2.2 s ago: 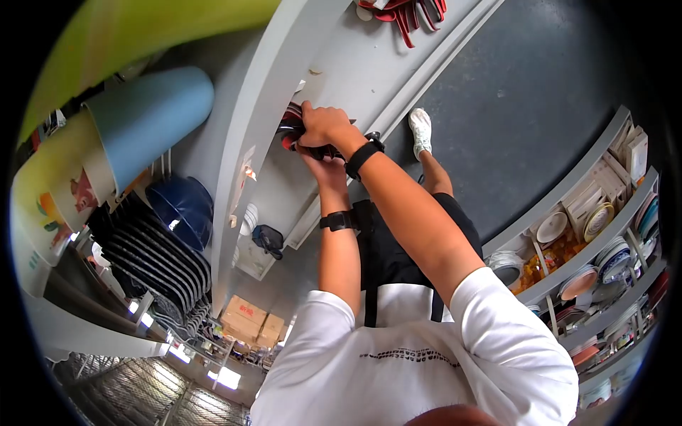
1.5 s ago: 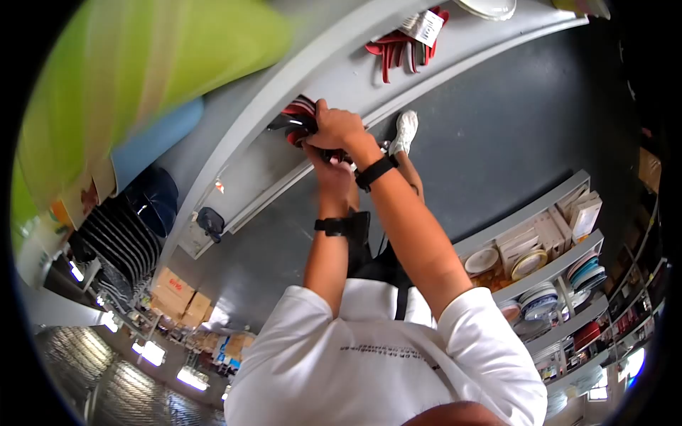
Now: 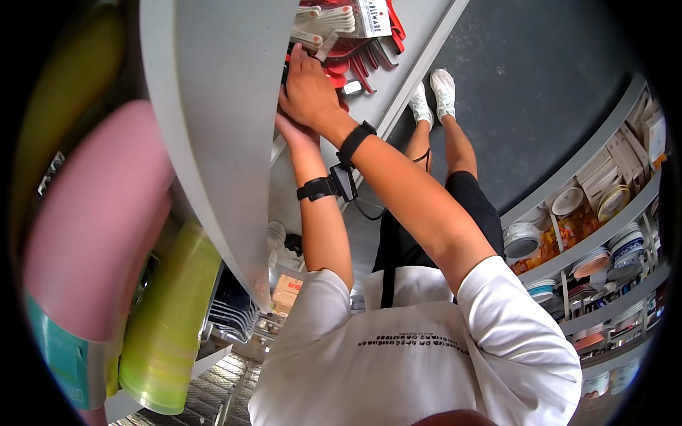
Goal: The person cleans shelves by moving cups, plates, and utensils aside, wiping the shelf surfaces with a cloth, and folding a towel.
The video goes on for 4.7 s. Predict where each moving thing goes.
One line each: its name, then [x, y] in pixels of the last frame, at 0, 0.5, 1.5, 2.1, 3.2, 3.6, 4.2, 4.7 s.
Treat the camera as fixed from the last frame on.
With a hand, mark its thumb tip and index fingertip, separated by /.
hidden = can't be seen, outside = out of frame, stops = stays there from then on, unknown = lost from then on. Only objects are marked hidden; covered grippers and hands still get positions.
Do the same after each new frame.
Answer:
bundle of red and black utensils: [320, 77] [324, 114] stops
gray and blue cloth: [293, 244] [293, 244] [293, 244] [307, 245] hidden hidden hidden hidden
small white cup with dark rim: hidden hidden hidden hidden [219, 156] [213, 167] [223, 175] [219, 165]
left hand: [270, 96]/[291, 77] [297, 129]/[296, 116] [334, 234]/[322, 230] [305, 252]/[296, 254] [309, 242]/[304, 243] stops
right hand: [281, 87]/[300, 45] [344, 96]/[340, 78] [372, 180]/[350, 170] [349, 169]/[354, 158] [223, 154]/[227, 149] [218, 162]/[224, 159] [228, 173]/[234, 166] [227, 163]/[230, 158]

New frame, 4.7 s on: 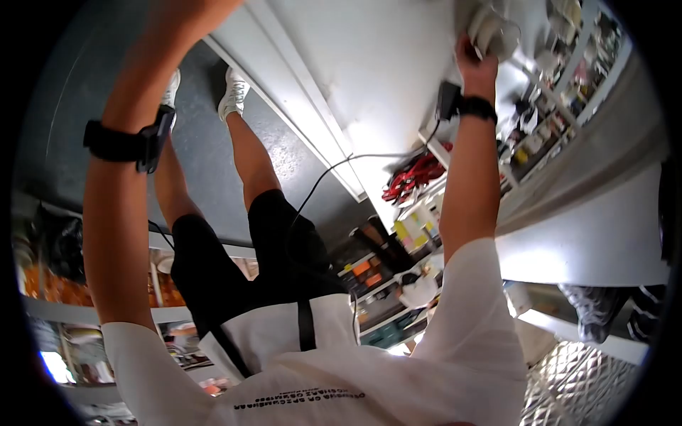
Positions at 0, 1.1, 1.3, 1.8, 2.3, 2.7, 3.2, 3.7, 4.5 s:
small white cup with dark rim: [498, 37] [483, 127] [478, 129] hidden hidden hidden hidden hidden hidden
short stack of white cups: [483, 27] [478, 123] [472, 126] hidden hidden hidden hidden hidden hidden
right hand: [486, 34]/[478, 25] [481, 139]/[474, 130] [482, 140]/[473, 132] [483, 132]/[474, 127] [494, 114]/[491, 120] [509, 29]/[507, 35] outside outside outside

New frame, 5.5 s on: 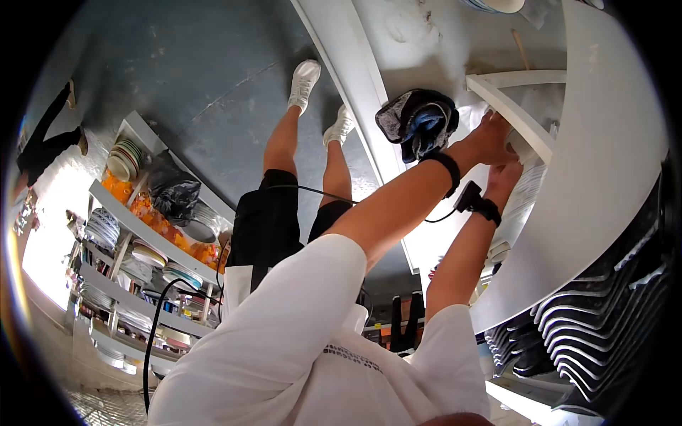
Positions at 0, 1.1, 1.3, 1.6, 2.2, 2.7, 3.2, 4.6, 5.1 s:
gray and blue cloth: [419, 122] [419, 122] [419, 122] [419, 122] [422, 123] [433, 139] [432, 144] hidden hidden
stack of blue-striped bowls: [503, 130] [453, 98] [448, 45] [432, 18] hidden hidden hidden hidden hidden
crumpled white wrapper: [469, 117] [469, 117] [469, 117] [469, 117] [479, 124] [468, 196] [525, 216] hidden hidden
left hand: [514, 161]/[519, 118] [438, 101]/[435, 61] [441, 43]/[430, 12] [431, 10]/outside [420, 141]/[441, 127] [420, 147]/[434, 128] [419, 143]/[428, 127] unknown
right hand: [515, 150]/[512, 140] [442, 118]/[457, 106] [439, 68]/[454, 60] [425, 43]/[441, 36] [465, 129]/[481, 122] [457, 196]/[457, 199] [521, 215]/[519, 218] unknown

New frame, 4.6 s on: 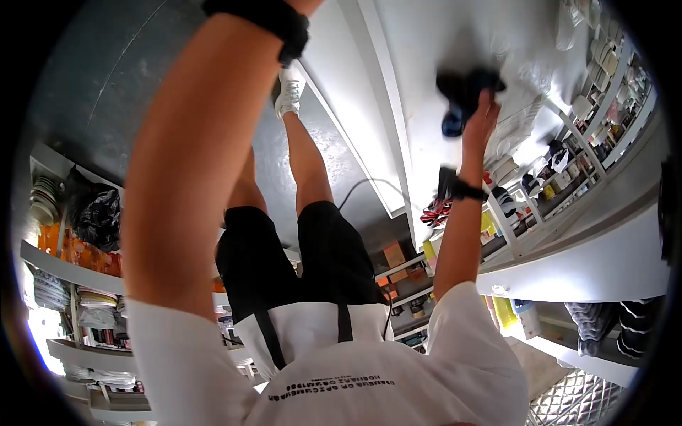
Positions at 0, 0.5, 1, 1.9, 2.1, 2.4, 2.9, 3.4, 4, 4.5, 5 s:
gray and blue cloth: hidden hidden [447, 137] [495, 115] [495, 79] outside [539, 33] [518, 95] outside outside outside

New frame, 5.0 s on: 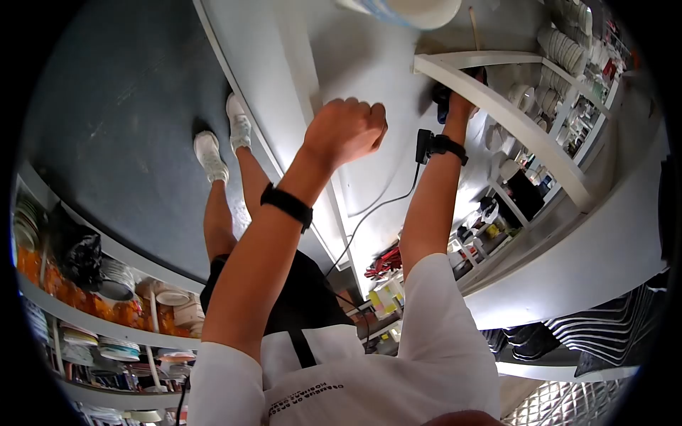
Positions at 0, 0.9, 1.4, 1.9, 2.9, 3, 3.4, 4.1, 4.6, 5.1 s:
gray and blue cloth: [450, 96] [465, 160] [362, 204] [348, 383] outside outside outside outside outside outside
left hand: [372, 124]/[362, 131] [381, 130]/[364, 138] [206, 320]/[194, 326] outside outside outside outside outside outside outside
right hand: [467, 74]/[482, 69] [467, 147]/[471, 148] [382, 189]/[386, 178] [390, 388]/[364, 370] outside outside outside outside outside outside

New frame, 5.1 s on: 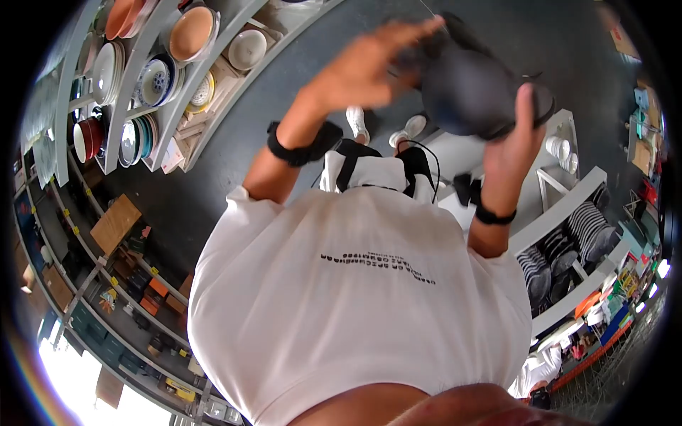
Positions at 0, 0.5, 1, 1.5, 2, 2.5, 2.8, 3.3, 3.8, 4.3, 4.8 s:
gray and blue cloth: [469, 85] [484, 86] [511, 51] outside [409, 24] outside [462, 54] [545, 130] [518, 142] [518, 199] [491, 193]
left hand: [413, 105]/[449, 53] [447, 128]/[474, 67] [393, 7]/outside outside outside outside [459, 54]/[475, 35] [535, 132]/[551, 130] [524, 115]/[526, 109] [510, 171]/[517, 178] [522, 164]/[528, 167]
right hand: [514, 97]/[512, 79] [493, 94]/[485, 68] [526, 50]/[524, 47] [498, 25]/[499, 44] [490, 33]/[474, 38] [453, 58]/[447, 30] [464, 83]/[461, 69] [538, 145]/[559, 124] [515, 173]/[521, 164] [477, 215]/[485, 226] [502, 184]/[495, 206]

